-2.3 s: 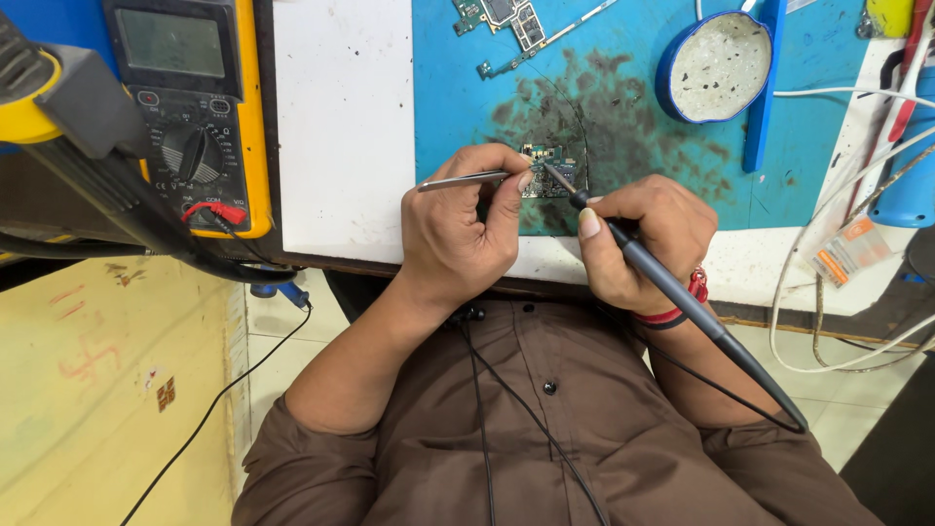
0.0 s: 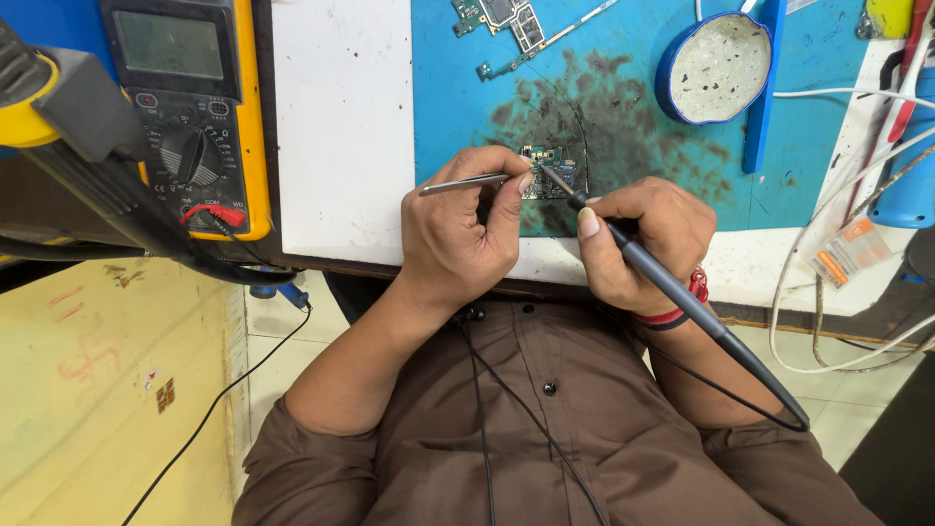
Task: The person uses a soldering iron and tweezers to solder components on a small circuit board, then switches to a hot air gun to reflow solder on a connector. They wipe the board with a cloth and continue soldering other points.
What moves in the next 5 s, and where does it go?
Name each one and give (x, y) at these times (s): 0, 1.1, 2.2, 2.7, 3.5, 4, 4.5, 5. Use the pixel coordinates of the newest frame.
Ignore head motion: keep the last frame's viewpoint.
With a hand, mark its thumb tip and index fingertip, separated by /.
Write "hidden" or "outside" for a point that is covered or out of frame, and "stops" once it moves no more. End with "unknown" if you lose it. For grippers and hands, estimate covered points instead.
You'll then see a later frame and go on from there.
soldering iron: (636, 254) (636, 246) (696, 215) (711, 232) (733, 225) (732, 223) (738, 223) (740, 221)
metal tweezers: (473, 181) (470, 171) (479, 173) (499, 168) (483, 148) (482, 146) stops
left hand: (522, 173)/(517, 167) (522, 161)/(516, 155) (544, 159)/(534, 147) (561, 149)/(554, 138) (559, 127)/(547, 112) (559, 124)/(547, 115) (560, 124)/(546, 109) (558, 120)/(544, 105)
right hand: (585, 208)/(603, 210) (585, 199)/(604, 201) (644, 175)/(667, 159) (651, 178)/(666, 184) (661, 156)/(676, 169) (659, 158)/(675, 166) (661, 156)/(679, 168) (666, 148)/(683, 164)

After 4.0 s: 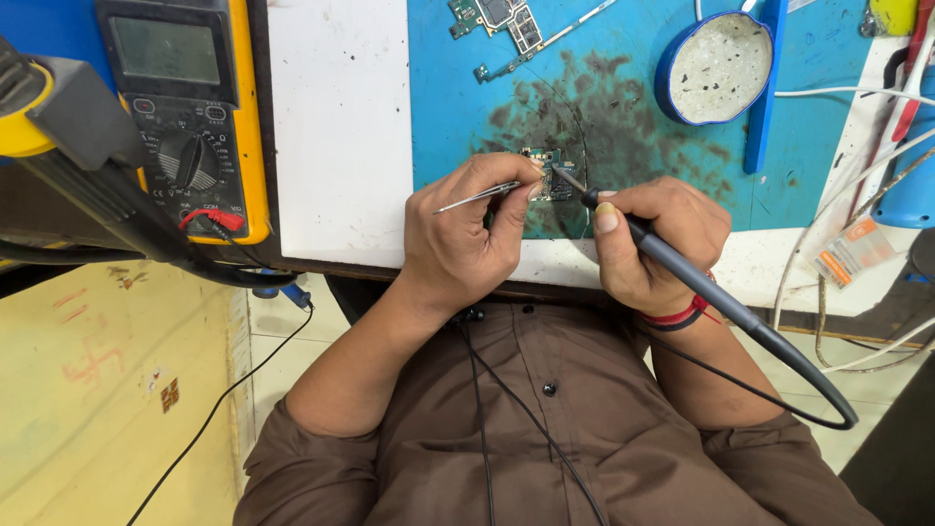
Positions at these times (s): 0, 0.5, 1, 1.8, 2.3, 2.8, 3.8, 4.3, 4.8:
soldering iron: (652, 244) (655, 244) (655, 243) (655, 244) (654, 243) (606, 229) (639, 258) (629, 253) (627, 253)
right hand: (604, 200)/(616, 205) (606, 198)/(619, 206) (608, 194)/(620, 204) (607, 194)/(620, 202) (606, 192)/(621, 203) (568, 204)/(582, 177) (601, 223)/(609, 225) (589, 218)/(597, 221) (586, 218)/(593, 219)

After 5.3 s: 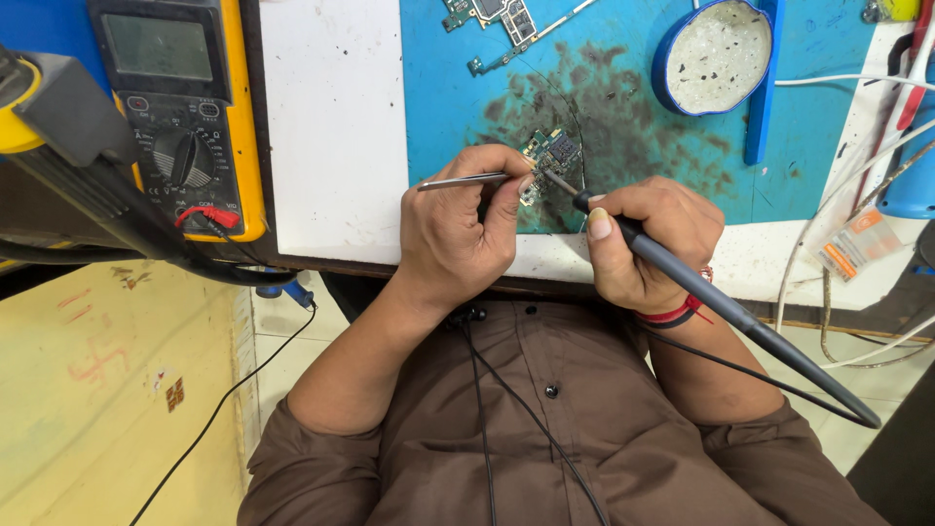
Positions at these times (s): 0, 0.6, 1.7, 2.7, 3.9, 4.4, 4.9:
soldering iron: (646, 247) (640, 246) (641, 244) (641, 246) (641, 247) (653, 245) (584, 201)
metal tweezers: (470, 180) (467, 181) (467, 179) (466, 180) (466, 178) (466, 177) (428, 179)
small green circuit board: (549, 162) (549, 162) (549, 162) (549, 162) (549, 162) (549, 162) (527, 165)
left hand: (524, 172)/(517, 164) (521, 173)/(514, 165) (520, 172)/(513, 165) (520, 173)/(513, 164) (520, 172)/(513, 164) (520, 172)/(513, 164) (494, 167)/(479, 152)
right hand: (595, 206)/(605, 208) (591, 205)/(602, 208) (592, 204)/(603, 206) (594, 205)/(604, 207) (594, 205)/(604, 209) (605, 198)/(613, 194) (551, 188)/(552, 139)

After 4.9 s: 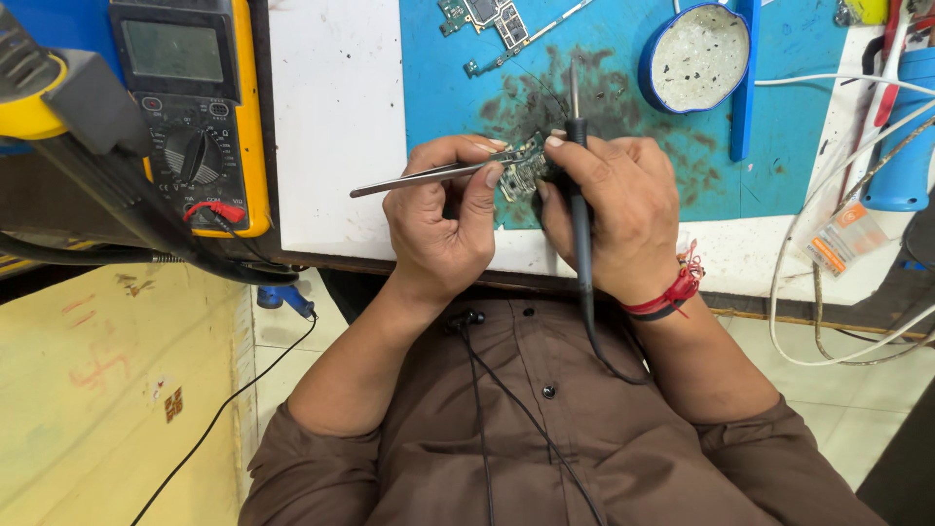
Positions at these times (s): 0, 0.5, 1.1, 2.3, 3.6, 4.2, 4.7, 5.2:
soldering iron: (580, 197) (615, 220) (613, 255) (612, 256) (610, 253) (622, 252) (620, 208) (523, 199)
metal tweezers: (431, 175) (443, 171) (455, 171) (455, 172) (453, 169) (454, 167) (407, 86) (407, 86)
left hand: (494, 164)/(480, 150) (502, 165)/(494, 151) (506, 166)/(498, 158) (505, 165)/(498, 157) (504, 164)/(497, 159) (505, 161)/(497, 153) (484, 182)/(442, 149) (543, 238)/(552, 243)
right hand: (548, 186)/(549, 137) (581, 189)/(615, 162) (575, 219)/(584, 212) (573, 220)/(584, 214) (574, 216)/(583, 212) (580, 210)/(592, 206) (578, 204)/(616, 175) (595, 302)/(614, 283)

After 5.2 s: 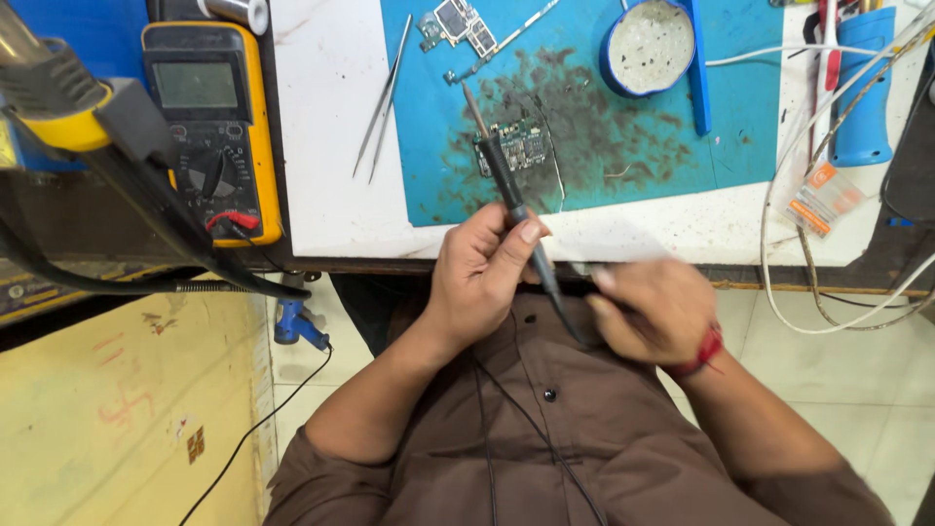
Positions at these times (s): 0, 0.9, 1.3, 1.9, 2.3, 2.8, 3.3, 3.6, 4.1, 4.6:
soldering iron: (510, 193) (485, 175) (484, 177) (482, 183) (484, 182) (484, 182) (489, 181) (487, 174) (498, 187) (520, 201)
long narrow phone logic board: hidden hidden hidden hidden hidden hidden (724, 356) (654, 158) stops
left hand: (532, 226)/(542, 232) (503, 200)/(498, 213) (503, 200)/(498, 214) (505, 204)/(500, 218) (504, 203)/(500, 218) (505, 205)/(500, 219) (509, 204)/(504, 216) (509, 207)/(501, 218) (516, 212)/(494, 229) (539, 238)/(537, 229)
right hand: (592, 289)/(606, 266) (653, 361)/(656, 344) (722, 318)/(750, 313) (834, 335)/(863, 316) (811, 320)/(817, 299) (800, 300)/(804, 287) (768, 359)/(762, 347) (704, 261)/(712, 256) (652, 337)/(662, 329) (628, 314)/(636, 306)

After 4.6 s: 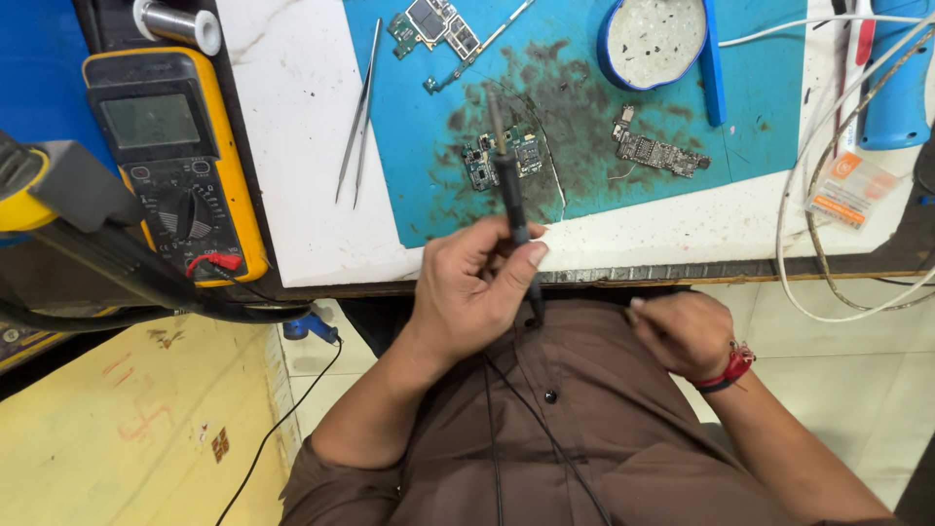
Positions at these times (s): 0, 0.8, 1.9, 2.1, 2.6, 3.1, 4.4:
soldering iron: (514, 207) (730, 132) (595, 102) (730, 64) (681, 86) (638, 106) (649, 123)
metal tweezers: (361, 114) (361, 114) (361, 114) (361, 114) (354, 104) (366, 203) (365, 193)
small green circuit board: (504, 158) (505, 159) (433, 89) stops
long narrow phone logic board: (657, 152) (651, 150) (523, 149) (528, 146) (519, 143) stops
left hand: (538, 247)/(535, 235) (505, 199)/(481, 147) (496, 174)/(491, 122) (507, 170)/(493, 147) (352, 140)/(330, 116) (401, 180)/(383, 165) (407, 177)/(388, 159)
right hand: (636, 304)/(644, 298) (670, 185)/(689, 163) (559, 168)/(569, 136) (644, 130)/(686, 83) (619, 140)/(651, 104) (581, 158)/(605, 119) (605, 144)/(623, 115)

